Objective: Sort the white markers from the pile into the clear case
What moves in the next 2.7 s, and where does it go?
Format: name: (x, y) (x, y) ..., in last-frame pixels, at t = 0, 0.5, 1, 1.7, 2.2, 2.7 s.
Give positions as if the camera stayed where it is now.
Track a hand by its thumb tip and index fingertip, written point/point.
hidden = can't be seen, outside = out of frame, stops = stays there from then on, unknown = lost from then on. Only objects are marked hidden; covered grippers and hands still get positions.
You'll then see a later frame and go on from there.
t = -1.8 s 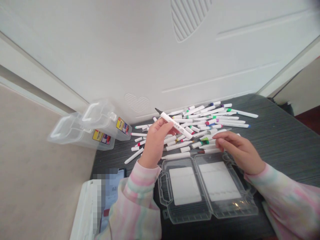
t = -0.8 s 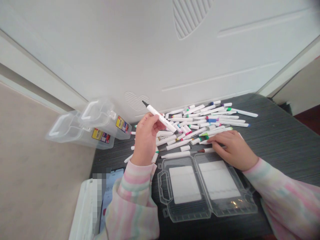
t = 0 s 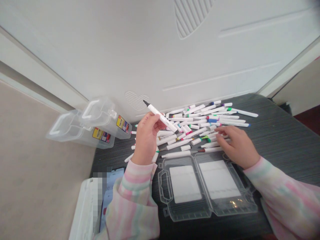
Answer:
white marker with black tip: (162, 117) (163, 118) (163, 118) (163, 118) (169, 121) (163, 120)
left hand: (159, 116)/(162, 117) (160, 116)/(163, 117) (160, 116)/(163, 117) (162, 116)/(165, 117) (167, 114)/(169, 114) (163, 113)/(165, 113)
right hand: (218, 136)/(214, 133) (217, 136)/(214, 126) (215, 137)/(212, 130) (241, 122)/(237, 117) (300, 71)/(286, 69) (236, 99)/(230, 103)

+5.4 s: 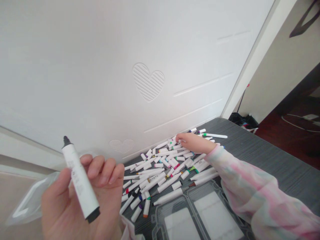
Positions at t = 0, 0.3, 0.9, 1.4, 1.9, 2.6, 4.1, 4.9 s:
white marker with printed barrel: hidden hidden hidden hidden (174, 143) (166, 145) (161, 166) (161, 166)
right hand: (182, 142)/(176, 143) (180, 143)/(173, 142) (169, 151)/(167, 147) (181, 139)/(176, 138) (181, 144)/(177, 141) (175, 148)/(169, 145) (175, 154)/(174, 152) (170, 163)/(170, 161)

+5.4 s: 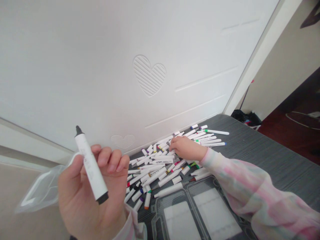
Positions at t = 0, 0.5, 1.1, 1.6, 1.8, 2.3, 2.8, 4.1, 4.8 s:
right hand: (175, 149)/(171, 152) (177, 149)/(175, 152) (177, 151)/(176, 151) (174, 153)/(171, 152) (176, 154)/(171, 154) (179, 149)/(179, 149) (180, 150)/(177, 148) (170, 162)/(167, 161) (171, 157)/(170, 155)

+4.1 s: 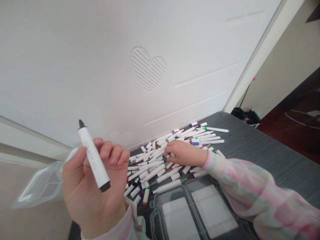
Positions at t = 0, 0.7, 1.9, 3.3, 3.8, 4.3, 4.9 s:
right hand: (169, 158)/(166, 157) (170, 154)/(169, 152) (187, 134)/(187, 136) (193, 125)/(188, 127) (184, 135)/(183, 133) (183, 136)/(184, 137) (187, 141)/(183, 140)

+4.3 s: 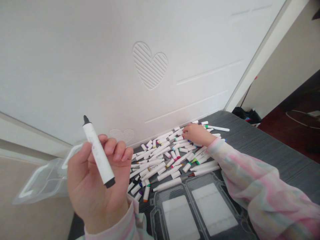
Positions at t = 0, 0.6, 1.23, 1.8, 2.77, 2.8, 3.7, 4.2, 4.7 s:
white marker cap: (185, 133) (186, 136) (190, 129) hidden hidden hidden hidden hidden hidden
right hand: (183, 135)/(185, 136) (189, 139)/(184, 139) (188, 132)/(187, 131) (189, 138)/(184, 133) stops

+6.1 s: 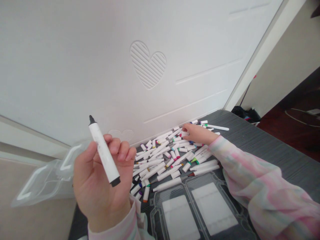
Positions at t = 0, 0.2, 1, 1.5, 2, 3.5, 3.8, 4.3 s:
right hand: (185, 137)/(183, 132) (184, 136)/(183, 133) (181, 132)/(179, 132) (179, 131)/(179, 133) (178, 131)/(179, 133) (182, 130)/(179, 131) (185, 132)/(183, 134) (187, 131)/(186, 133)

